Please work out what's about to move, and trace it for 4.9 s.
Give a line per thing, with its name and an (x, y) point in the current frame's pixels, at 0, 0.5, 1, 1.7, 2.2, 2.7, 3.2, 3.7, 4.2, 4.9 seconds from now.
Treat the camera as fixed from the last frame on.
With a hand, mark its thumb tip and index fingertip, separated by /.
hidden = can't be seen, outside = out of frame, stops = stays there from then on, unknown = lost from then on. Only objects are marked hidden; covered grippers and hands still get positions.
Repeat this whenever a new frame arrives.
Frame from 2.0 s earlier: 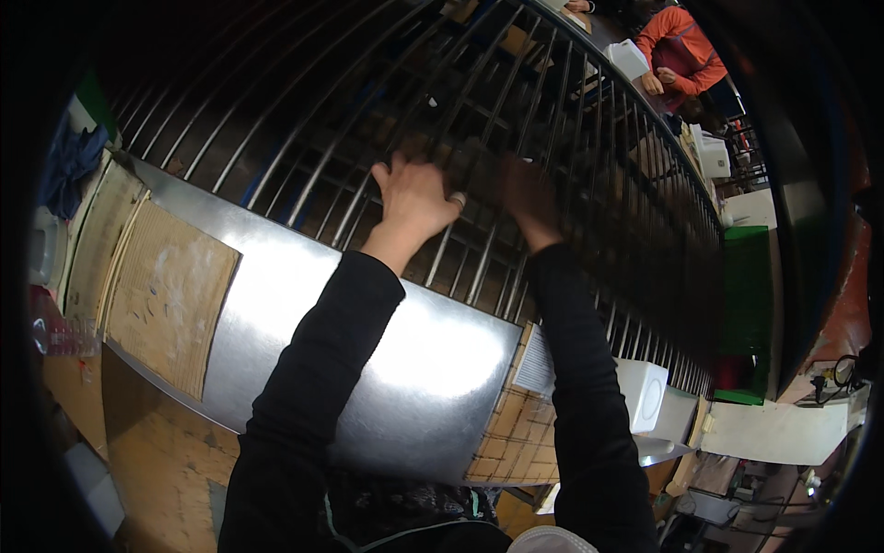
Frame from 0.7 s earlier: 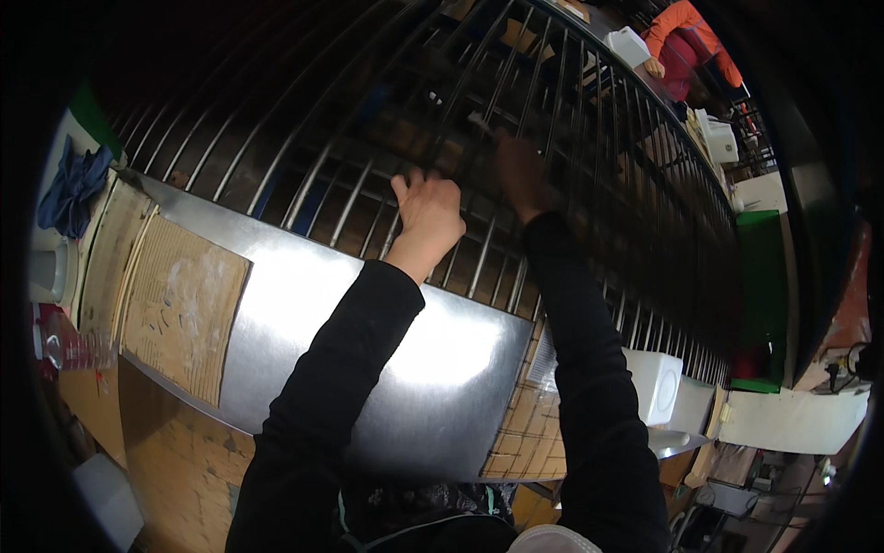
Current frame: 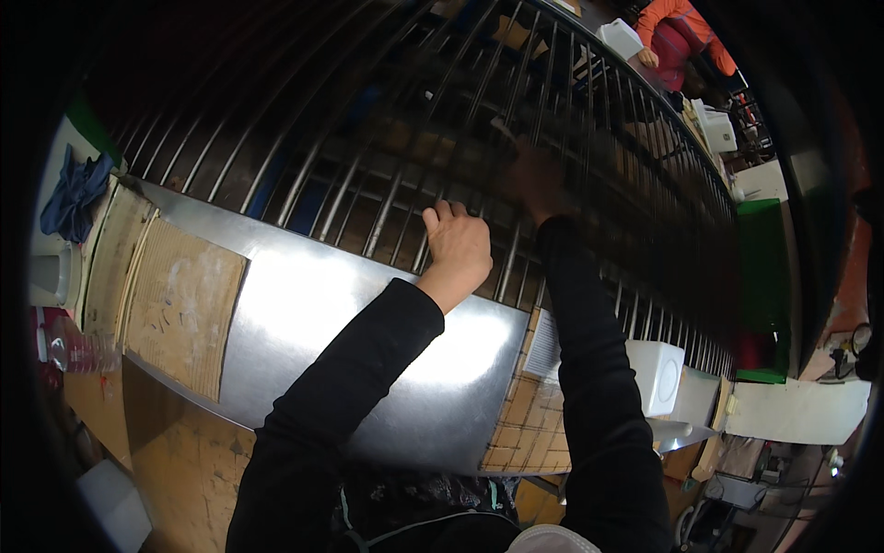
wooden swab stick with white cloth tip: (515, 140) (509, 163) (512, 139) (522, 101) (507, 160) (528, 277) (546, 216) (545, 221) (545, 225) (524, 228)
left hand: (468, 251)/(465, 239) (469, 255)/(466, 245) (470, 256)/(466, 244) (474, 258)/(469, 245) (463, 244)/(455, 239) (429, 205)/(426, 196) (442, 213)/(440, 205) (441, 195)/(442, 186) (449, 196)/(448, 191) (453, 209)/(452, 203)
right hand: (517, 156)/(521, 147) (513, 171)/(516, 163) (514, 152)/(514, 144) (524, 109)/(525, 107) (510, 170)/(508, 164) (534, 280)/(532, 278) (538, 204)/(540, 190) (535, 216)/(533, 200) (538, 225)/(535, 213) (535, 235)/(536, 224)

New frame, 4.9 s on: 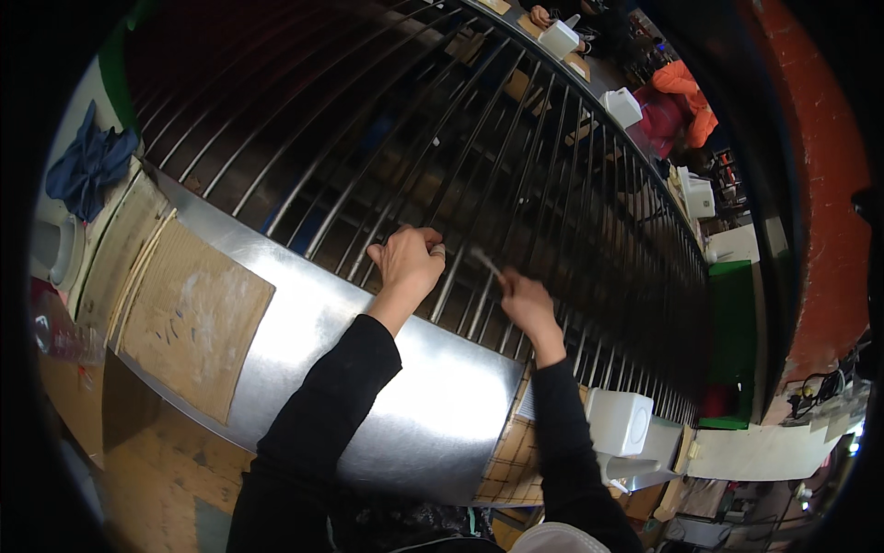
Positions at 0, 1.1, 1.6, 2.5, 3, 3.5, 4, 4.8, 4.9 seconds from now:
wooden swab stick with white cloth tip: (499, 274) (591, 254) hidden hidden hidden hidden hidden (578, 260) (577, 259)
left hand: (436, 249)/(435, 243) (448, 272)/(440, 264) (453, 275)/(442, 263) (455, 273)/(439, 269) (450, 266)/(438, 245) stops
right hand: (509, 281)/(510, 271) (573, 274)/(573, 266) (569, 278)/(574, 270) (570, 282)/(573, 275) (573, 276)/(572, 273) (562, 282)/(568, 274) (563, 281)/(564, 278) (573, 280)/(572, 275) (573, 280)/(571, 275)

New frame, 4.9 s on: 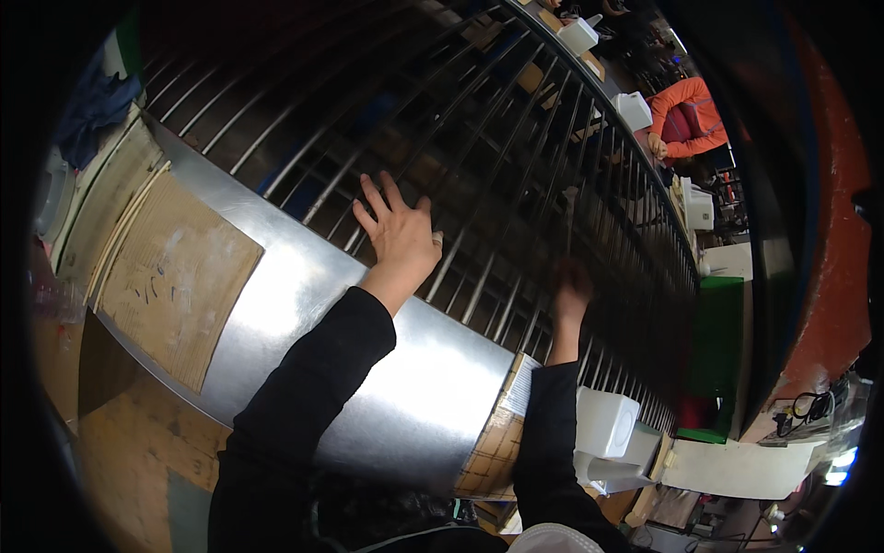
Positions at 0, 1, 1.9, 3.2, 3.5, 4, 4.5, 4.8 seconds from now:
wooden swab stick with white cloth tip: (568, 242) (556, 232) hidden (536, 239) (503, 231) (536, 148) (534, 154) (532, 154)
right hand: (561, 263)/(560, 259) (551, 257)/(551, 246) (543, 260)/(546, 250) (537, 247)/(542, 228) (510, 249)/(505, 224) (541, 166)/(534, 139) (531, 171)/(532, 145) (525, 170)/(527, 142)

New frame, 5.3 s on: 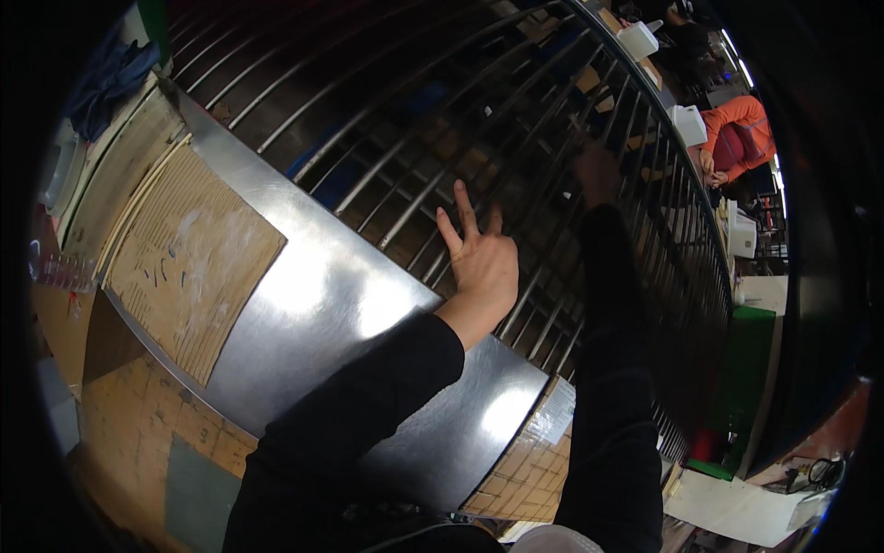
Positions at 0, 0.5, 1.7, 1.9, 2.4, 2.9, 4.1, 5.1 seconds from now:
wooden swab stick with white cloth tip: (584, 138) (592, 278) (639, 306) (596, 301) (611, 290) (598, 291) (575, 300) (574, 218)
left hand: (491, 267)/(493, 259) (501, 256)/(497, 234) (557, 284)/(545, 271) (559, 277)/(553, 251) (557, 272)/(548, 254) (537, 275)/(534, 260) (513, 284)/(502, 269) (515, 288)/(512, 281)
right hand: (581, 152)/(579, 131) (600, 292)/(599, 275) (635, 314)/(638, 306) (592, 305)/(597, 291) (602, 308)/(607, 296) (598, 299)/(604, 286) (574, 300)/(577, 286) (569, 227)/(571, 203)

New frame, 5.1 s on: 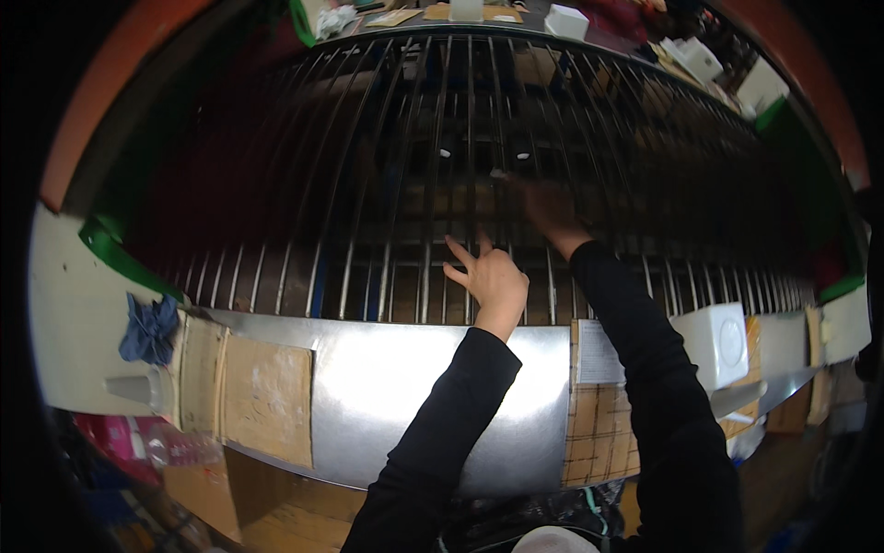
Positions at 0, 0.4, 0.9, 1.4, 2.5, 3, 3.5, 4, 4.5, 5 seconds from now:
wooden swab stick with white cloth tip: (522, 185) (512, 141) (510, 140) (510, 157) (506, 182) (568, 252) (545, 258) (508, 217) (504, 217) (523, 178)
left hand: (511, 275)/(505, 272) (517, 271)/(516, 264) (521, 266)/(517, 261) (523, 268)/(519, 263) (508, 266)/(498, 256) (447, 242)/(433, 249) (491, 292)/(473, 292) (491, 294)/(480, 291) stops
right hand: (524, 195)/(511, 177) (523, 153)/(505, 134) (520, 149)/(500, 134) (527, 170)/(506, 151) (523, 198)/(499, 177) (577, 262)/(575, 257) (556, 263)/(545, 249) (511, 225)/(489, 209) (518, 237)/(494, 219) (526, 188)/(526, 170)

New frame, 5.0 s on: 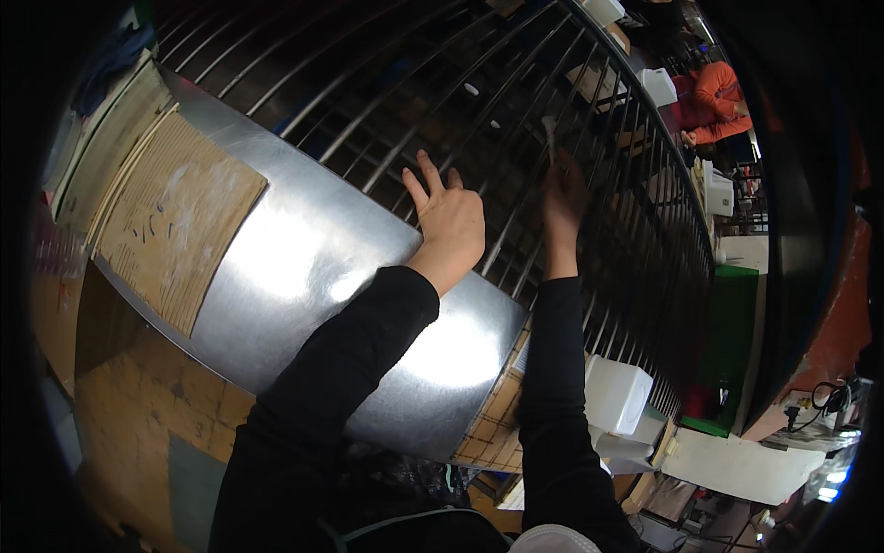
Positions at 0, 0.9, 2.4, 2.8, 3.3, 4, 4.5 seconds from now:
wooden swab stick with white cloth tip: (552, 158) (491, 194) (606, 273) (577, 270) (570, 269) (586, 266) (574, 279)
left hand: (456, 226)/(456, 220) (430, 141)/(423, 137) (440, 139)/(427, 130) (437, 144)/(427, 136) (505, 204)/(489, 200) (486, 183)/(482, 175) (537, 306)/(529, 285)
right hand: (550, 167)/(558, 153) (499, 202)/(500, 196) (610, 284)/(609, 281) (578, 280)/(579, 277) (569, 282)/(574, 271) (590, 280)/(589, 275) (592, 280)/(592, 279)

